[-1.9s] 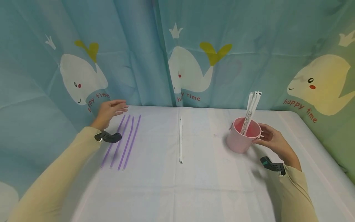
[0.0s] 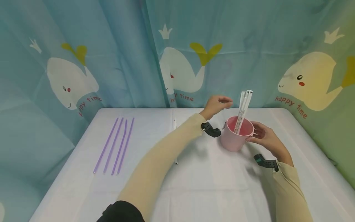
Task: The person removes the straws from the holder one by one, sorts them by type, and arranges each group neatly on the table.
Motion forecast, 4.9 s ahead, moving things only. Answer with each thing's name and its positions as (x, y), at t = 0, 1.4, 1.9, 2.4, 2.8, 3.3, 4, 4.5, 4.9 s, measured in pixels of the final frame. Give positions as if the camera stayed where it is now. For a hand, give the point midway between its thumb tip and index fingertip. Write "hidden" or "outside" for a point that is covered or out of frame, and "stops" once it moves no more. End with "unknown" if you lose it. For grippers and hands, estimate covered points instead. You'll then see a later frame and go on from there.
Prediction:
white paper-wrapped straw: (242, 112) (236, 109) (233, 102) (231, 94) (231, 84) (221, 82) (195, 100) (178, 120) (172, 130)
left hand: (233, 103) (236, 112) (234, 104) (234, 91) (232, 81) (222, 79) (196, 95) (180, 112) (173, 122)

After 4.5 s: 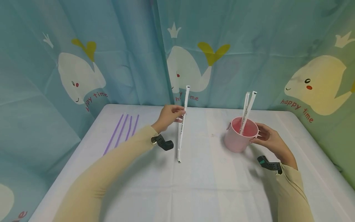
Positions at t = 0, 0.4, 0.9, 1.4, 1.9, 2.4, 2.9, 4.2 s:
white paper-wrapped straw: (184, 118) (176, 128) (172, 136) (173, 140) (174, 141) (174, 141) (175, 141) (177, 136)
left hand: (185, 111) (178, 121) (172, 128) (173, 131) (174, 132) (175, 132) (174, 132) (197, 104)

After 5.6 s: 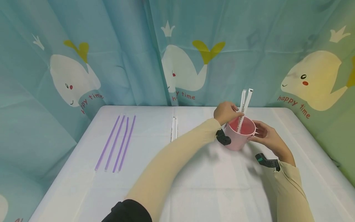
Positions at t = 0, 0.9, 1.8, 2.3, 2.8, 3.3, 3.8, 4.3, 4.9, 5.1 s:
white paper-wrapped straw: (245, 111) (238, 109) (231, 101) (227, 92) (218, 84) (201, 95) (185, 111) (170, 126) (164, 136) (164, 137)
left hand: (241, 112) (238, 113) (232, 100) (228, 89) (220, 81) (203, 93) (186, 106) (172, 119) (164, 127) (164, 129)

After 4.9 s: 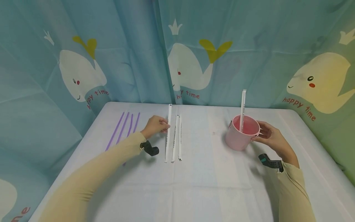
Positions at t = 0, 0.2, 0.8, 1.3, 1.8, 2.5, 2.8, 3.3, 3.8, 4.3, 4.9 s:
white paper-wrapped straw: (168, 133) (168, 135) (169, 137) (169, 137) (169, 138) (176, 125) stops
left hand: (168, 125) (168, 126) (170, 130) (170, 130) (170, 130) (183, 110) (201, 102) (229, 99) (242, 103) (245, 113) (244, 112)

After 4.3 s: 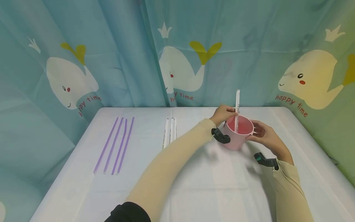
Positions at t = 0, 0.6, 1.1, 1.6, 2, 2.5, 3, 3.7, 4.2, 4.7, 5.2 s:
white paper-wrapped straw: (237, 111) (236, 110) (230, 104) (228, 95) (226, 87) (218, 89) (202, 101) (171, 118) (160, 129) (156, 137) (156, 140)
left hand: (238, 113) (237, 112) (232, 101) (230, 90) (228, 81) (220, 83) (203, 95) (174, 109) (162, 120) (157, 128) (156, 132)

